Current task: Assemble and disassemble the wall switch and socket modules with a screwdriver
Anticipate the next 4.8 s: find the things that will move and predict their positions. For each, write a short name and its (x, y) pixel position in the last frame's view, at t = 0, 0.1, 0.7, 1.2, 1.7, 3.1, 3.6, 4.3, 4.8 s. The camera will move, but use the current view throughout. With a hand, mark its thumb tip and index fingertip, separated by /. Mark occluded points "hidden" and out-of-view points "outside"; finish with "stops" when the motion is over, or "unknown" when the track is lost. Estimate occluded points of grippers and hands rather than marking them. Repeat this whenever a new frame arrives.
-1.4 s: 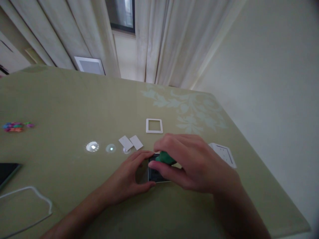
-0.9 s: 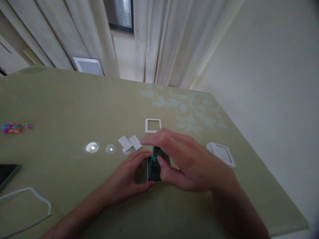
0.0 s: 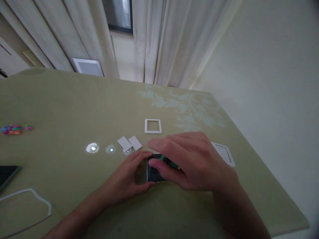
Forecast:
green-handled screwdriver: (167, 161) (166, 161) (164, 155) (171, 155) (160, 162) (168, 157) (160, 168) (160, 157) (160, 154)
right hand: (155, 160)/(150, 149) (155, 162)/(151, 149) (160, 157)/(155, 146) (159, 156)/(162, 150) (158, 171)/(142, 158) (161, 163)/(143, 148) (153, 186)/(129, 173) (158, 170)/(139, 149) (157, 163)/(137, 140)

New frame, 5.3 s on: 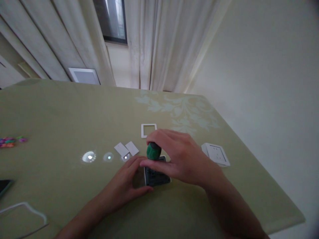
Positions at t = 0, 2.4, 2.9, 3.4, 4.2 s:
green-handled screwdriver: (154, 152) hidden hidden (202, 163) (196, 148)
left hand: (148, 184)/(151, 163) (152, 132)/(150, 132) unknown

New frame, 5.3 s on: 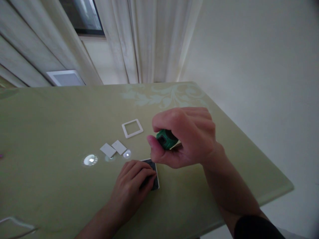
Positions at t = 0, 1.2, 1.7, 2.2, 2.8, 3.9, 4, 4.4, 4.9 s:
green-handled screwdriver: (166, 139) (163, 143) (163, 142) (157, 139) (153, 138) (146, 140) (145, 140) (147, 142) (145, 145)
dark switch module with white rim: (148, 175) (147, 175) (146, 175) (134, 163) stops
left hand: (154, 174)/(156, 174) (153, 174)/(155, 175) (149, 170)/(154, 171) (139, 160)/(141, 158) (137, 157)/(141, 153) stops
right hand: (152, 134)/(153, 134) (149, 137)/(150, 136) (149, 138)/(151, 136) (140, 137)/(148, 135) (140, 134)/(146, 133) (133, 137)/(139, 138) (134, 138)/(139, 139) (134, 139)/(141, 140) (131, 143)/(138, 145)

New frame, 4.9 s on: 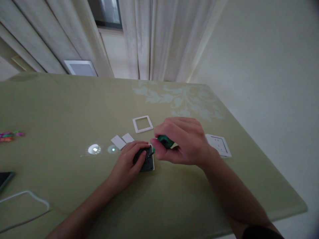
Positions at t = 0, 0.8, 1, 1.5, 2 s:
green-handled screwdriver: (164, 143) (156, 147) (149, 142) (157, 145) (154, 142)
right hand: (152, 139)/(157, 141) (143, 150)/(147, 138) (148, 150)/(133, 133) (145, 148)/(148, 138) (147, 148)/(141, 133)

